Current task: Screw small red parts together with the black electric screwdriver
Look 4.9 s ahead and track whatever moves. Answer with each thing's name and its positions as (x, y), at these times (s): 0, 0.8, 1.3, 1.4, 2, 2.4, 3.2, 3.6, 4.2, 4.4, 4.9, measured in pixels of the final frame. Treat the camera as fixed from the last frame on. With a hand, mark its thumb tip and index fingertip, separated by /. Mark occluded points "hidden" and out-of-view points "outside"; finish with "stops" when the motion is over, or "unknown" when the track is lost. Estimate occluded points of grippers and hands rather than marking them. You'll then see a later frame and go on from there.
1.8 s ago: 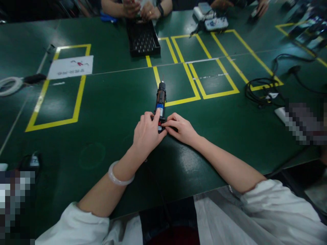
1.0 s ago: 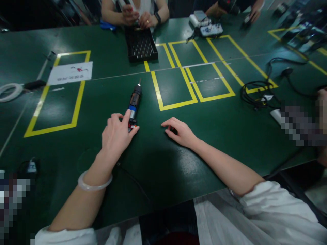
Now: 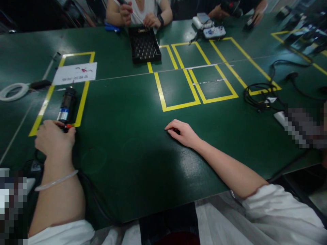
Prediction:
black electric screwdriver: (73, 109) (68, 110) (68, 110) (68, 110) (68, 110) (68, 110) (68, 110) (88, 111) (111, 112) (137, 113) (161, 112)
right hand: (170, 131)/(166, 131) (167, 137)/(165, 130) (168, 132)/(167, 128) (167, 133)/(167, 129) (167, 132)/(168, 131) (168, 132)/(167, 127) (168, 132)/(168, 128) (168, 133)/(167, 129) (167, 132)/(167, 129) (168, 131)/(168, 128) (170, 129)/(170, 129)

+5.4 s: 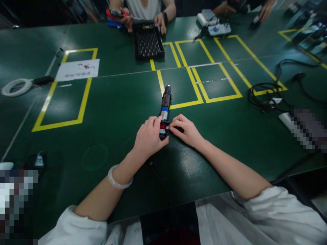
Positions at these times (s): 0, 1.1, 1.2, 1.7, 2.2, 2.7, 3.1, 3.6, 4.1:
black electric screwdriver: (165, 111) (156, 111) (145, 110) (82, 106) (67, 105) stops
small red switch part: (168, 127) (148, 128) (139, 127) (116, 123) (93, 118) (70, 114) (133, 118) (167, 131) (167, 130)
left hand: (166, 135)/(163, 118) (156, 130)/(148, 114) (147, 129)/(138, 114) (94, 119)/(78, 115) (83, 116)/(65, 111) (77, 115)/(65, 117) (134, 115)/(137, 115) (167, 129)/(169, 118) (166, 126)/(166, 130)
right hand: (171, 129)/(170, 130) (173, 126)/(170, 125) (173, 125)/(170, 125) (172, 127)/(170, 127) (172, 128)/(170, 128) (172, 128)/(169, 128) (171, 129)/(169, 129) (168, 136)/(166, 132) (168, 134)/(167, 130)

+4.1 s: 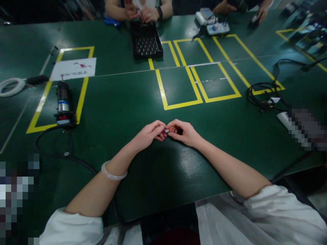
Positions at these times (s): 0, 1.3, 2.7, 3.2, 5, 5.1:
black electric screwdriver: (63, 103) (63, 103) (63, 103) (63, 103) (103, 105) (119, 106)
left hand: (166, 127)/(166, 130) (168, 134)/(166, 129) (166, 135)/(166, 129) (166, 136)/(165, 130) (119, 125)/(106, 112) (131, 127)/(119, 112)

